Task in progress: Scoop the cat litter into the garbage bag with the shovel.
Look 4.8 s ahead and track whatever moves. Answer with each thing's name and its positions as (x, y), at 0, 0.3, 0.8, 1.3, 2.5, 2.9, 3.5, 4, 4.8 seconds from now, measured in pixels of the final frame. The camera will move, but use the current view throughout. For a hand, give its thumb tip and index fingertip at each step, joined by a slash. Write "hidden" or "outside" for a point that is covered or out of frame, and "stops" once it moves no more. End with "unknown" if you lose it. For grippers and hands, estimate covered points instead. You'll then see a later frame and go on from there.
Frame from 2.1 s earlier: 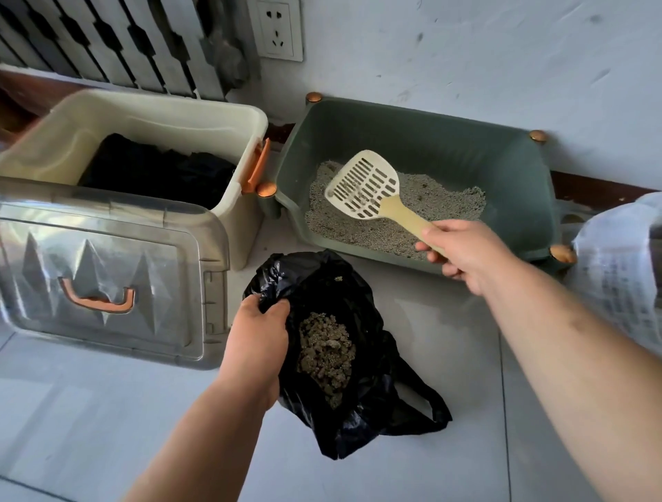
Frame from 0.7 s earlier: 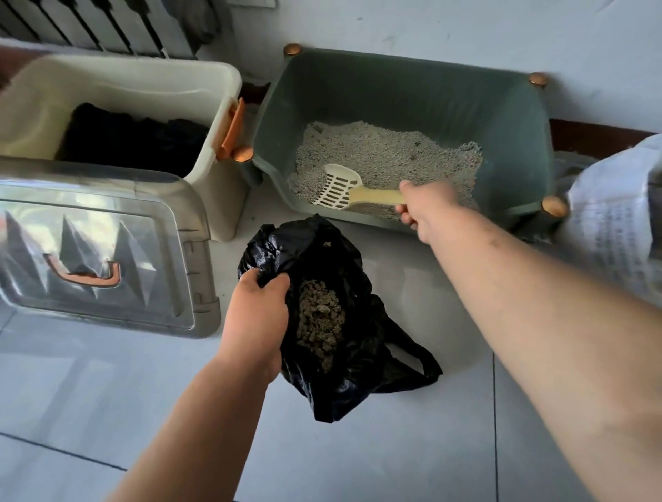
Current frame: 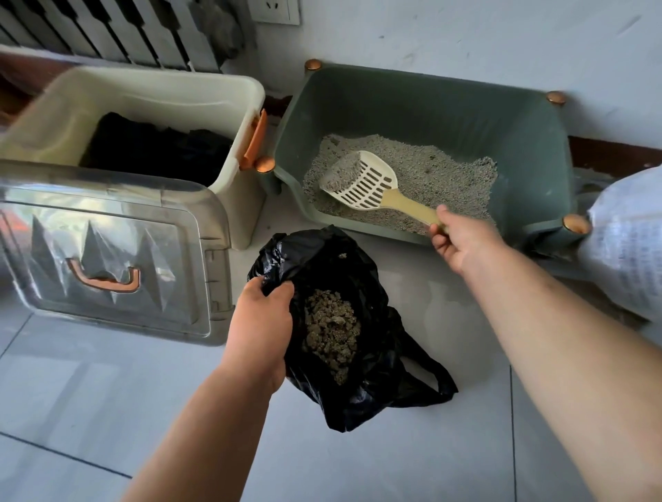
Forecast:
cream slotted litter scoop: (383, 195) (387, 198) (352, 204) (340, 190) (372, 188) (381, 189) (363, 176) (336, 162) (358, 165)
black plastic garbage bag: (339, 329) (338, 330) (339, 327) (329, 325) (329, 324) (334, 325) (331, 325) stops
left hand: (290, 284)/(297, 281) (291, 285)/(300, 278) (293, 279)/(299, 277) (273, 278)/(282, 274) (272, 285)/(283, 280) (279, 281)/(288, 278) (272, 279)/(280, 272) (261, 281)/(268, 273) (256, 282)/(263, 273)
right hand: (436, 207)/(433, 214) (445, 184)/(440, 195) (390, 204)/(388, 219) (344, 199)/(339, 218) (394, 231)/(391, 215) (407, 230)/(402, 215) (380, 197)/(379, 202) (331, 186)/(323, 178) (365, 211)/(363, 196)

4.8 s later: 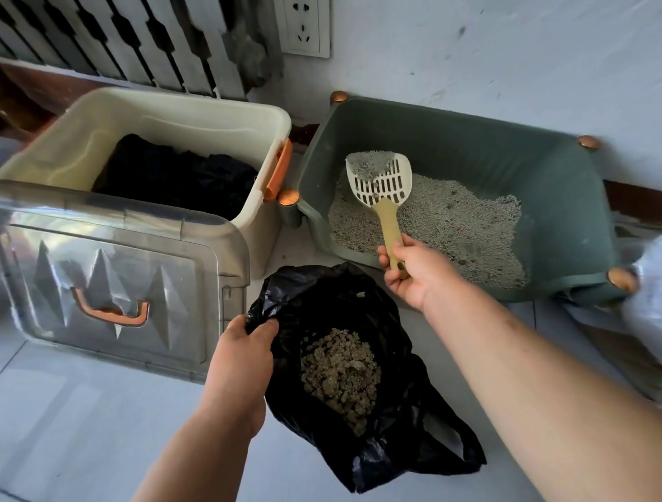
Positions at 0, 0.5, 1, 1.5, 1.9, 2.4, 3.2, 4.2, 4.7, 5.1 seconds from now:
cream slotted litter scoop: (384, 201) (377, 207) (358, 194) (370, 190) (395, 205) (373, 195) (363, 180) (383, 199) (356, 195) (363, 185)
black plastic garbage bag: (352, 377) (351, 377) (345, 377) (350, 378) (352, 381) (350, 378) (343, 375) stops
left hand: (276, 326)/(284, 315) (276, 324)/(269, 310) (272, 330)/(281, 324) (263, 331)/(268, 322) (270, 337)/(280, 326) (267, 334)/(272, 324) (262, 333)/(258, 318) (261, 341)/(270, 329) stops
right hand: (390, 249)/(388, 232) (384, 236)/(375, 232) (348, 224)/(343, 221) (370, 236)/(372, 220) (400, 254)/(401, 239) (371, 213)/(361, 217) (358, 221)/(348, 211) (387, 234)/(379, 234) (344, 227)/(339, 227) (354, 232)/(349, 221)

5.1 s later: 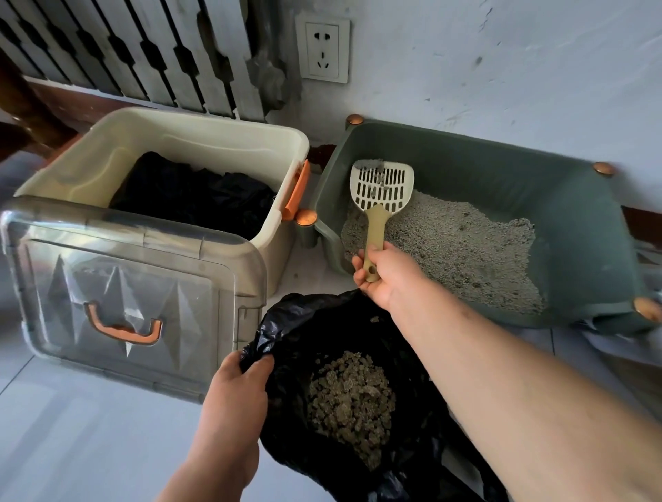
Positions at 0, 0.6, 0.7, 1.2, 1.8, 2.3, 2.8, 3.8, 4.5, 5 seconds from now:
cream slotted litter scoop: (379, 206) (453, 229) (460, 239) (412, 349) (479, 294) (478, 260) (474, 237) (488, 241) (482, 280) (442, 245)
black plastic garbage bag: (360, 402) (375, 411) (378, 412) (374, 420) (377, 420) (387, 416) (382, 413) (383, 414) (384, 415) (379, 408)
left hand: (273, 361)/(284, 353) (300, 353)/(302, 345) (307, 350)/(307, 343) (288, 338)/(291, 339) (303, 341)/(308, 341) (325, 335)/(333, 341) (319, 336)/(329, 335) (324, 337)/(332, 335) (342, 328)/(331, 321) (322, 335)/(331, 330)
right hand: (369, 253)/(364, 242) (457, 288)/(460, 270) (472, 299)/(473, 281) (484, 419)/(473, 393) (506, 379)/(504, 360) (475, 283)/(469, 277) (467, 282)/(463, 272) (502, 290)/(497, 277) (531, 290)/(519, 285) (442, 260)/(442, 275)

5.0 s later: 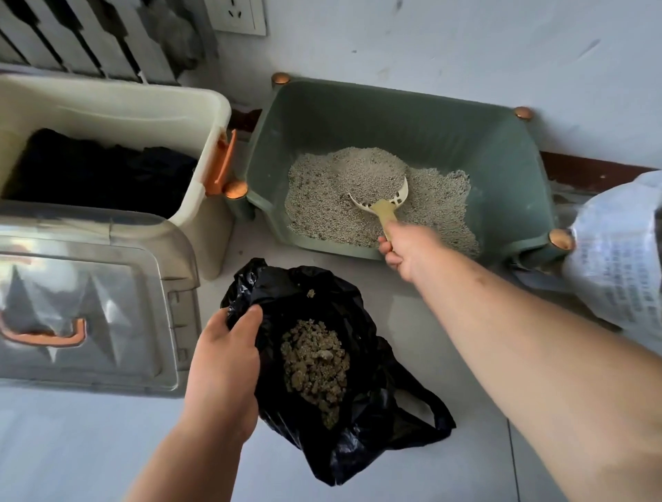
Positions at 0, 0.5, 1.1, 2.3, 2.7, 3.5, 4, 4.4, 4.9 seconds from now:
cream slotted litter scoop: (382, 205) (404, 195) (410, 203) (391, 230) (355, 198) (360, 201) (365, 218) (381, 202) (335, 185)
right hand: (383, 220)/(383, 234) (411, 237)/(408, 234) (419, 249)/(418, 243) (427, 239)/(424, 243) (358, 210)/(363, 230) (380, 240)/(377, 244) (395, 251)/(393, 256) (395, 224)/(391, 227) (342, 211)/(338, 224)

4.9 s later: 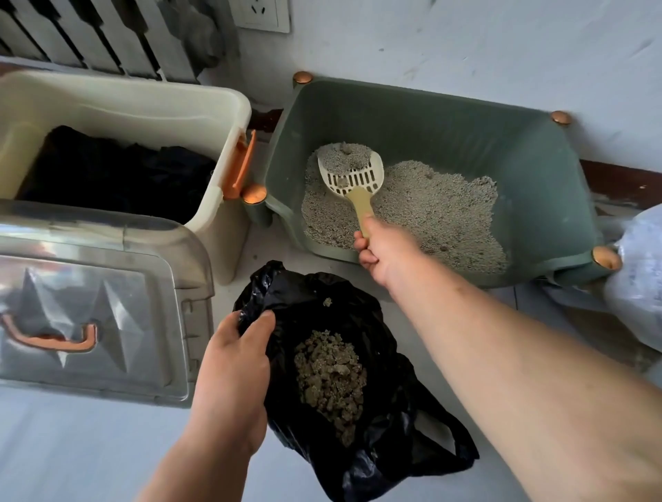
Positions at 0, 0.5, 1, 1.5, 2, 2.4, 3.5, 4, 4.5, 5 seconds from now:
cream slotted litter scoop: (357, 190) (359, 186) (407, 195) (423, 241) (393, 310) (381, 346) (292, 175) (391, 362) (389, 362) (386, 360)
black plastic garbage bag: (341, 381) (336, 382) (346, 398) (353, 409) (346, 415) (341, 411) (314, 418) (336, 434) (332, 406) (329, 416)
left hand: (271, 313)/(284, 309) (261, 315)/(266, 305) (272, 317)/(268, 308) (273, 322)/(269, 312) (250, 322)/(252, 318) (234, 336)/(238, 332) (106, 226)/(99, 218) (245, 321)/(232, 273) (220, 352)/(225, 315) (224, 311)/(231, 317)
right hand: (363, 218)/(359, 232) (369, 225)/(364, 227) (416, 244)/(410, 246) (441, 290)/(435, 293) (458, 369)/(443, 358) (458, 405)/(449, 374) (357, 261)/(344, 244) (460, 447)/(460, 426) (459, 439)/(457, 426) (445, 428)/(447, 416)

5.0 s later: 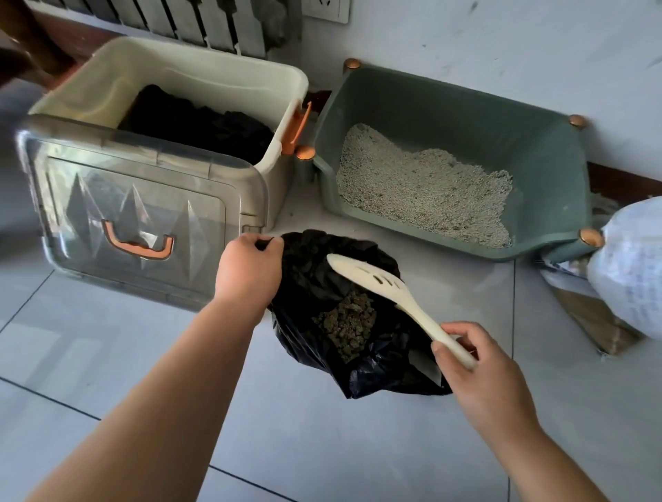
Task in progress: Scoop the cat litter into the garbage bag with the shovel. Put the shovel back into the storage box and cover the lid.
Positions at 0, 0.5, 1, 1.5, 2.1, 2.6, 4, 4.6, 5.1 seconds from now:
cream slotted litter scoop: (395, 292) (405, 286) (388, 316) (402, 286) (394, 290) (401, 289) (212, 137) (201, 139) (201, 139)
black plastic garbage bag: (348, 319) (341, 310) (334, 315) (337, 312) (346, 317) (346, 314) (304, 313) stops
clear lid with orange handle: (144, 216) (144, 216) (144, 216) (144, 216) (144, 216) (144, 216) (144, 216) (144, 221) (87, 158)
left hand: (275, 235)/(279, 243) (236, 223)/(240, 220) (224, 241)/(247, 221) (228, 236)/(244, 217) (311, 280)/(229, 225) (251, 271)/(251, 229) (99, 225)/(87, 220) (54, 224)/(40, 209) outside
right hand: (435, 345)/(438, 336) (453, 336)/(445, 335) (426, 363)/(429, 344) (451, 341)/(442, 337) (444, 346)/(446, 336) (443, 347)/(447, 345) (240, 125)/(254, 133) (229, 204)/(259, 196) (212, 160)/(240, 144)

